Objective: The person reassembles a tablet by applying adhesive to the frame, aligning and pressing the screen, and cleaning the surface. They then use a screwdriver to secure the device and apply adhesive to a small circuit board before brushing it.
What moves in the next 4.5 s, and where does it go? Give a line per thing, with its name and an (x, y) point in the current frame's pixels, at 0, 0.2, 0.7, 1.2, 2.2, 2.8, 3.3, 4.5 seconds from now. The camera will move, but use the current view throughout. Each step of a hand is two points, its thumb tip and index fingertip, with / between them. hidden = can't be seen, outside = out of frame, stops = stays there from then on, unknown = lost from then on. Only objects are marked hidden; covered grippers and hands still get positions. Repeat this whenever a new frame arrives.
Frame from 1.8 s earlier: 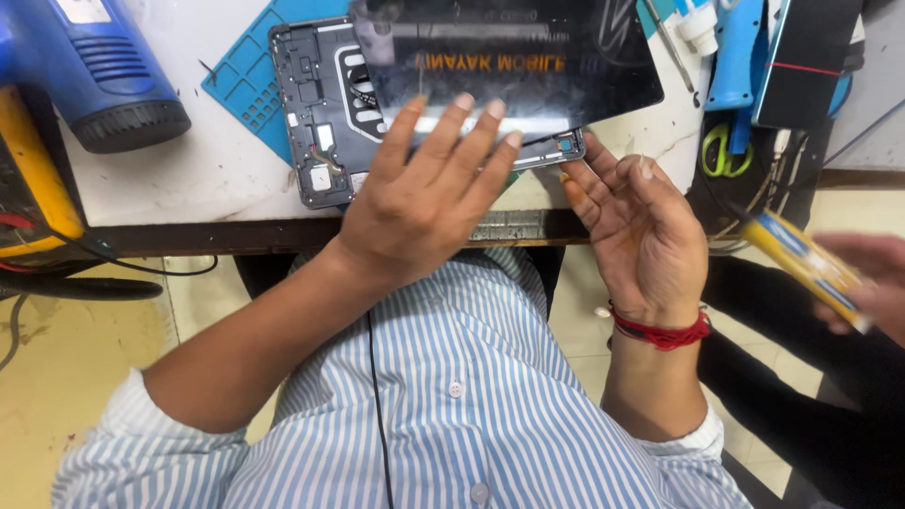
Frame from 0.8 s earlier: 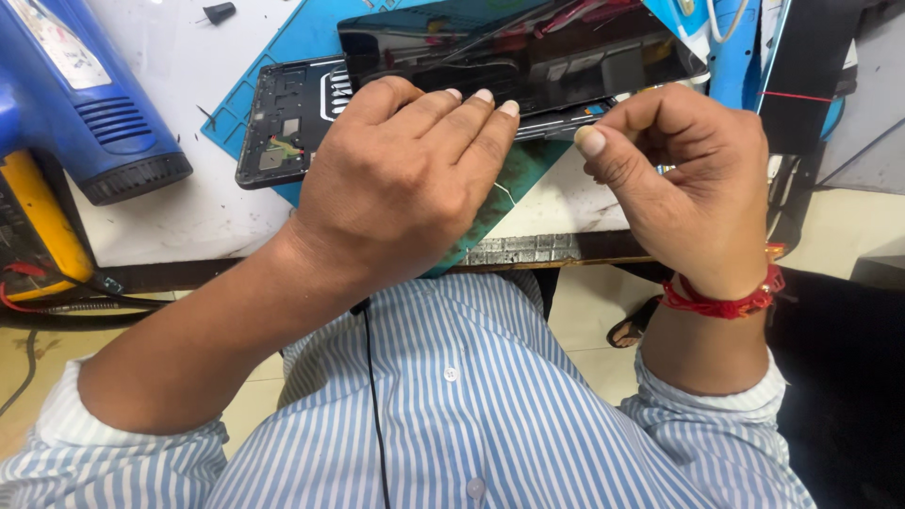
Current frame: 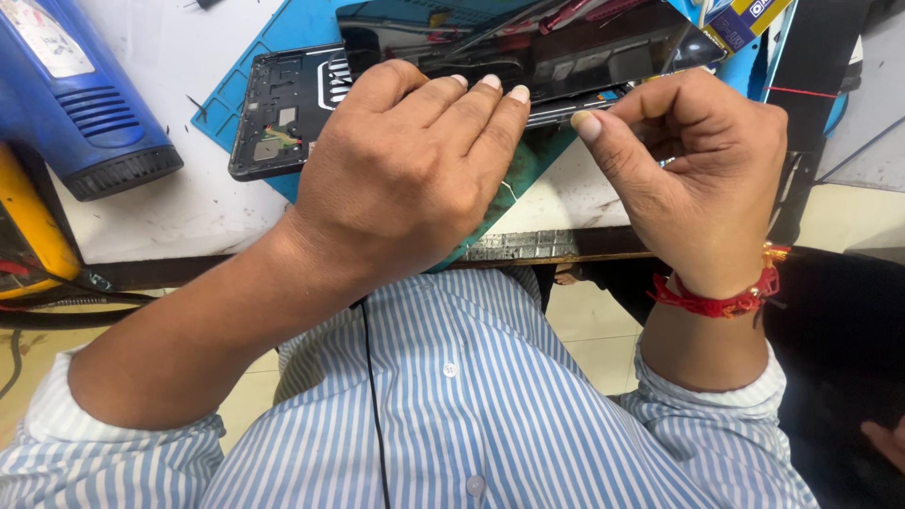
tablet frame housing: (417, 96) (417, 98) (419, 99) (423, 102) (424, 106) (426, 105) (428, 104) (438, 101)
right hand: (587, 114)/(609, 119) (580, 110)/(606, 112) (581, 103)/(606, 112) (595, 117)/(626, 129) (628, 118)/(659, 108) (631, 124)/(661, 105) (629, 121)/(664, 97) (581, 150)/(609, 90)

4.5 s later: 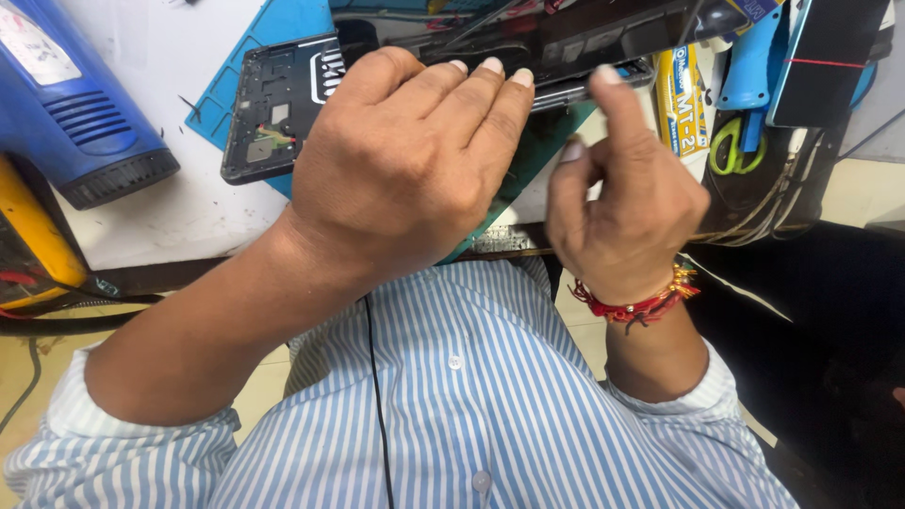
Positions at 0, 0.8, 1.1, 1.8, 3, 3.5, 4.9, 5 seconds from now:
tablet screen panel: (516, 28) (512, 28) (514, 26) (524, 26) (544, 24) (548, 27) (519, 71) (511, 75)
tablet frame housing: (424, 91) (420, 90) (421, 88) (426, 87) (440, 90) (442, 97) (429, 122) (422, 123)
left hand: (498, 117)/(515, 62) (500, 112)/(512, 63) (502, 114)/(515, 60) (506, 105)/(518, 60) (508, 121)/(523, 61) (511, 118)/(528, 68) (500, 192)/(506, 155) (497, 192)/(500, 164)
right hand: (581, 135)/(609, 70) (625, 92)/(645, 68) (608, 110)/(609, 90) (628, 108)/(621, 86) (544, 152)/(594, 84) (589, 136)/(652, 62) (564, 196)/(625, 156) (558, 199)/(609, 160)

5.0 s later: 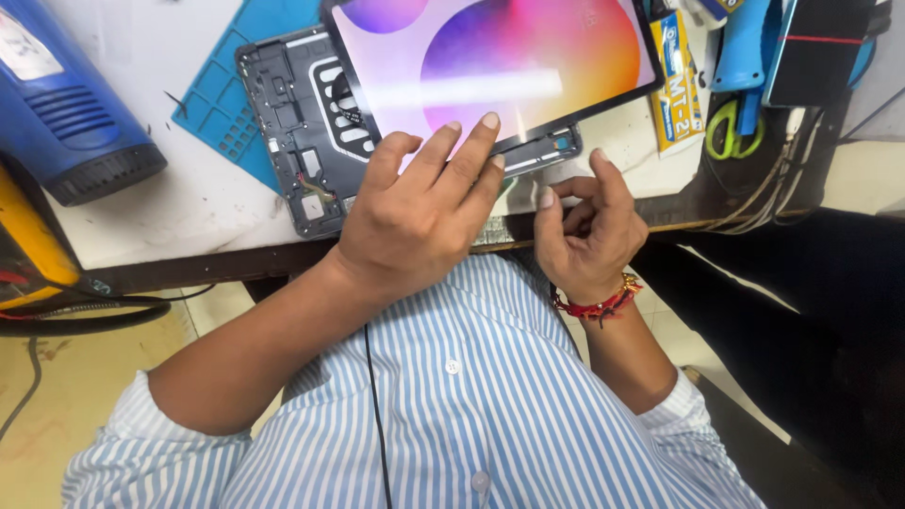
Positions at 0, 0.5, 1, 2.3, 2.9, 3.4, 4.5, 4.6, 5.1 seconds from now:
yellow adhesive tube: (674, 85) (674, 85) (662, 78) (282, 137) (201, 150) (197, 192) (292, 305) (293, 308) (336, 278)
left hand: (484, 184)/(487, 155) (468, 210)/(474, 192) (278, 210)/(261, 188) (61, 232)/(153, 244) (345, 238)/(265, 224) (346, 239)/(269, 229) (344, 234)/(277, 227) (344, 237)/(278, 229) (347, 239)/(285, 225)
right hand: (551, 190)/(600, 148) (551, 191)/(575, 160) (645, 115)/(697, 78) (359, 127)/(359, 90) (324, 138)/(274, 103) (359, 196)/(270, 155) (416, 295)/(345, 268) (412, 293)/(348, 271) (438, 260)/(394, 237)

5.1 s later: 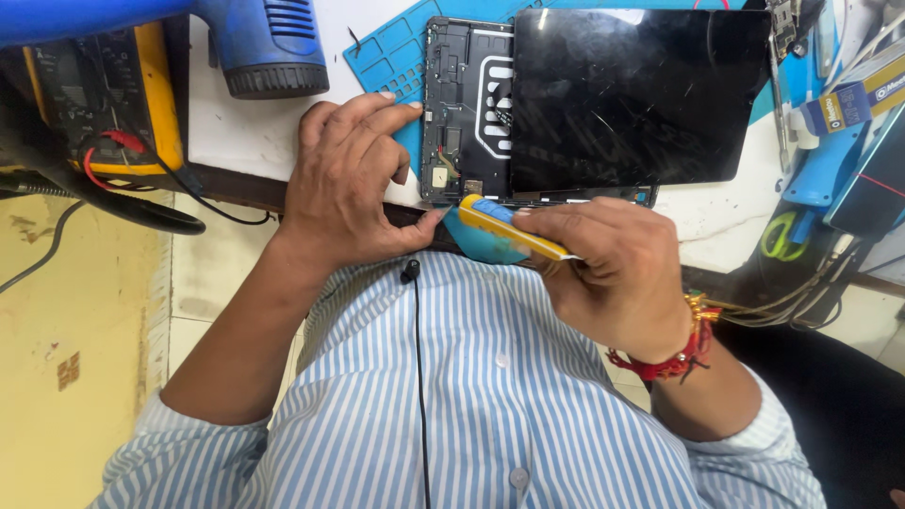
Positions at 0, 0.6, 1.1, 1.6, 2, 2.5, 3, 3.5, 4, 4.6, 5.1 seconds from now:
tablet screen panel: (635, 99) (635, 99) (635, 99) (635, 99) (635, 99) (635, 99) (640, 100) (608, 104) (702, 97) (336, 129) (369, 153)
yellow adhesive tube: (512, 229) (594, 227) (662, 236) (709, 242) (738, 243) (804, 261) (761, 182) (781, 200) (852, 208) (571, 58) (522, 40)
left hand: (435, 211)/(392, 177) (443, 217)/(415, 191) (441, 217)/(417, 193) (444, 217)/(416, 193) (441, 215)/(415, 192) (457, 123)/(439, 109) (609, 128)/outside (623, 198)/outside (589, 238)/outside outside (372, 50)/outside
right hand: (542, 253)/(521, 217) (609, 241)/(609, 212) (668, 244)/(675, 219) (710, 246)/(725, 228) (737, 244)/(756, 224) (825, 268)/(810, 253) (795, 202)/(787, 169) (825, 220)/(818, 157) (872, 241)/(840, 205) (572, 65)/(585, 39) (517, 38)/(535, 15)

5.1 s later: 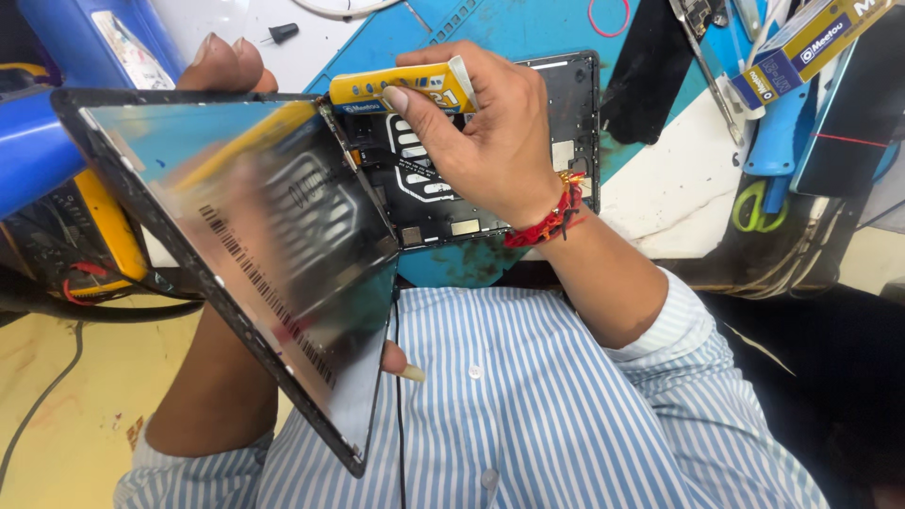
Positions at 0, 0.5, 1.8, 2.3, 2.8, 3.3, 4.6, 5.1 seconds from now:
tablet screen panel: (254, 240) (257, 230) (261, 199) (270, 217) (268, 212) (266, 208) (249, 204) (244, 200)
yellow adhesive tube: (402, 89) (429, 94) (667, 74) (691, 96) (686, 131) (679, 147) (634, 246) (682, 244)
left hand: (250, 143)/(214, 70) (170, 111)/(187, 41) (67, 109)/(195, 43) (95, 118)/(234, 71) (96, 109)/(236, 64) (99, 118)/(234, 70) (93, 139)/(205, 69) (92, 171)/(187, 84)
right hand: (396, 89)/(407, 64) (423, 92)/(439, 72) (667, 67)/(683, 54) (685, 86)/(705, 82) (682, 126)/(704, 121) (675, 138)/(696, 137) (638, 240)/(651, 233) (681, 241)/(694, 237)

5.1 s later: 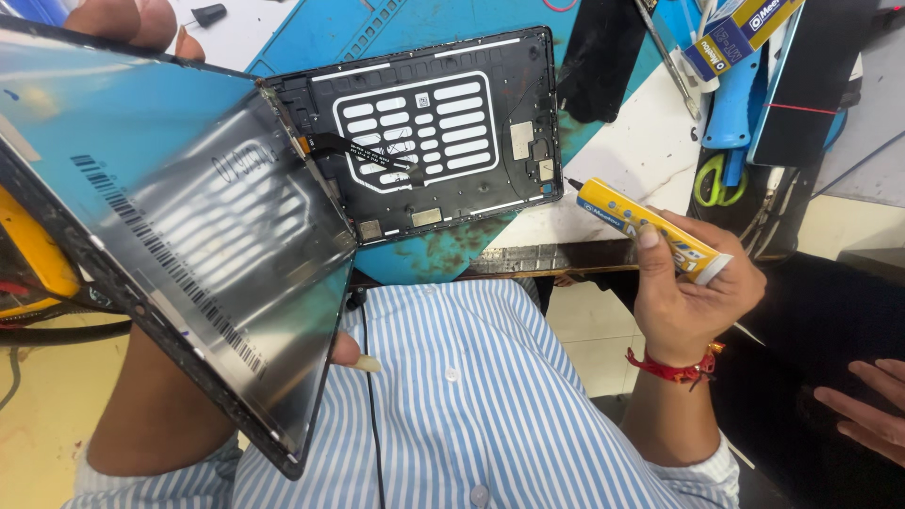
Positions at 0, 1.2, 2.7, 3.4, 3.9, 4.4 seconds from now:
tablet screen panel: (181, 212) (187, 204) (190, 219) (306, 165) (452, 114) (436, 135)
yellow adhesive tube: (651, 230) (630, 249) (627, 216) (687, 133) (654, 152) (654, 152)
left hand: outside/(105, 84) (13, 247)/(56, 99) (81, 292)/outside (397, 288)/(108, 6) (501, 212)/outside (489, 220)/(528, 5)
right hand: (649, 228)/(662, 222) (628, 240)/(641, 236) (622, 210)/(641, 204) (683, 162)/(734, 135) (609, 177)/(672, 111) (601, 154)/(638, 108)

